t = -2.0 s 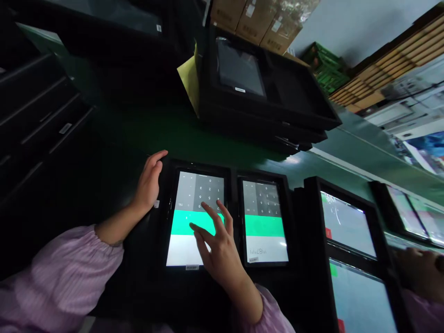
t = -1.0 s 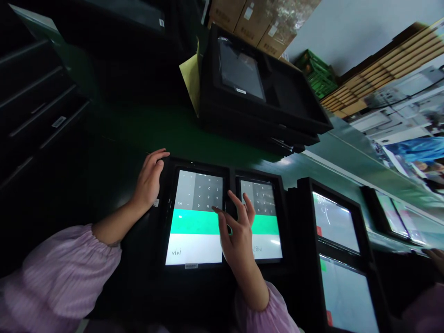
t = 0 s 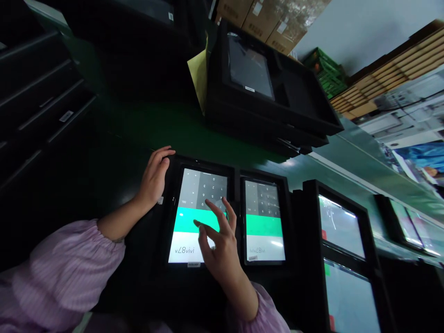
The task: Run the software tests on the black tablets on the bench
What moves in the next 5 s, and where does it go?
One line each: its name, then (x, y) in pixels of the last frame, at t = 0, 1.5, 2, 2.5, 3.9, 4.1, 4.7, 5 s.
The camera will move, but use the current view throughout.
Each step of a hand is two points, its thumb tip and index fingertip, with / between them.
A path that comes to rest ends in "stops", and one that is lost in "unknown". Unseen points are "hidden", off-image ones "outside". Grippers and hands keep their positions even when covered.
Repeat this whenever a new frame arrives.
left hand: (165, 158)/(174, 155) (174, 161)/(170, 138) (175, 161)/(171, 137) (170, 153)/(168, 136) (161, 152)/(145, 158) stops
right hand: (203, 228)/(190, 225) (261, 214)/(249, 207) (299, 225)/(283, 213) (285, 226)/(270, 221) (287, 215)/(274, 209) (284, 214)/(272, 209) (264, 226)/(251, 223) (270, 227)/(256, 221)

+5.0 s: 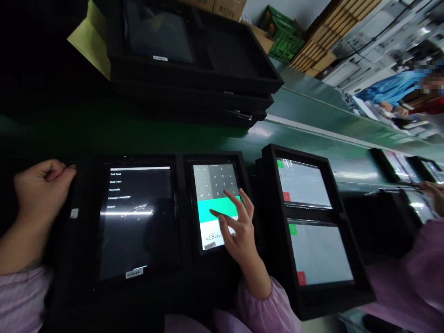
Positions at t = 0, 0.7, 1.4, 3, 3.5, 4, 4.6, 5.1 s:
left hand: (77, 171)/(51, 184) (78, 170)/(51, 183) (75, 170)/(52, 182) (103, 183)/(76, 163) unknown
right hand: (221, 215)/(208, 213) (242, 214)/(225, 212) (225, 201)/(216, 196) (290, 197)/(270, 188) (285, 192)/(264, 186) (264, 190)/(247, 190) (200, 218)/(193, 210) (223, 201)/(216, 207)

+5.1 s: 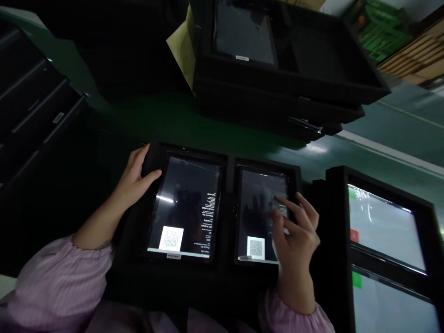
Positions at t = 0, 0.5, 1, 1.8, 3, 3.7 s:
left hand: (159, 169)/(150, 143) (161, 170)/(150, 143) (163, 175)/(147, 144) (162, 175)/(147, 143) (167, 162)/(151, 138) (162, 173)/(150, 139)
right hand: (275, 211)/(263, 214) (287, 211)/(269, 210) (285, 211)/(269, 209) (289, 213)/(271, 211) (285, 193)/(272, 187) (273, 197)/(260, 200)

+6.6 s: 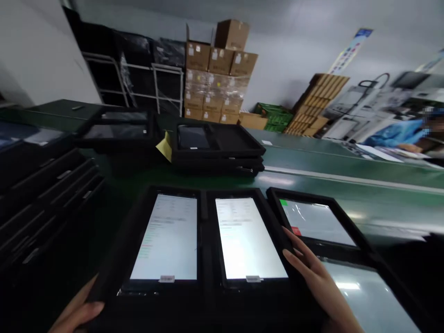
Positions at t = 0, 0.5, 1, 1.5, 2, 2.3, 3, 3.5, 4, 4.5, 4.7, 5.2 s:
black foam tray holding two tablets: (207, 252) (209, 232) stops
right hand: (283, 246)/(282, 229) (259, 267)/(248, 263) (263, 253)/(257, 240) (262, 251)/(255, 245) (262, 251)/(253, 249) (263, 248)/(255, 244) (256, 204)/(250, 200) (253, 205)/(249, 200) (253, 206)/(248, 205) (250, 220)/(241, 224) (244, 226)/(235, 230) (240, 226)/(230, 227)

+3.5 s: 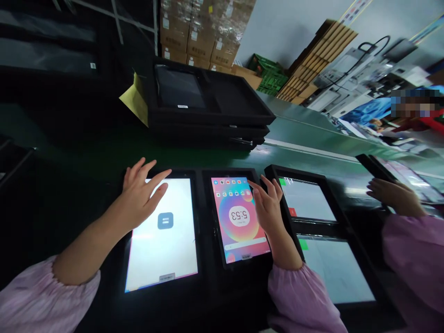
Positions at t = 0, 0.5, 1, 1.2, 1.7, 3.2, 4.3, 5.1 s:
left hand: (164, 184)/(168, 172) (151, 178)/(152, 168) (134, 177)/(131, 163) (136, 177)/(133, 162) (137, 177)/(132, 162) (137, 179)/(132, 163) (138, 187)/(135, 169) (138, 186)/(135, 168)
right hand: (256, 190)/(247, 183) (258, 193)/(247, 189) (256, 211)/(243, 215) (248, 219)/(236, 223) (243, 220)/(230, 220) (270, 207)/(256, 202) (156, 250)/(142, 242) (186, 222)/(177, 216)

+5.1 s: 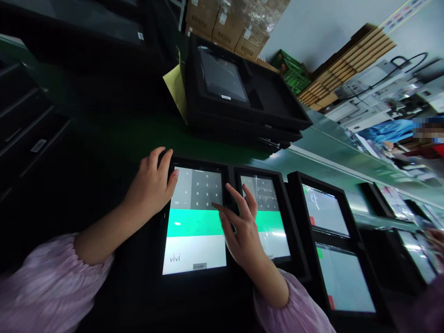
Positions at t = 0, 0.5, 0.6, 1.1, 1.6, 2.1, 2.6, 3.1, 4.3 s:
left hand: (176, 170)/(171, 151) (176, 170)/(171, 151) (175, 170)/(171, 151) (176, 171)/(171, 152) (176, 169)/(169, 150) (177, 166)/(167, 147) (179, 163)/(168, 145) (176, 164)/(163, 142) (174, 166)/(154, 140)
right hand: (223, 213)/(211, 206) (225, 212)/(213, 205) (228, 213)/(215, 207) (195, 232)/(180, 225) (208, 229)/(192, 222) (287, 220)/(270, 218) (274, 222)/(259, 217) (278, 223)/(262, 219) (269, 190)/(256, 185)

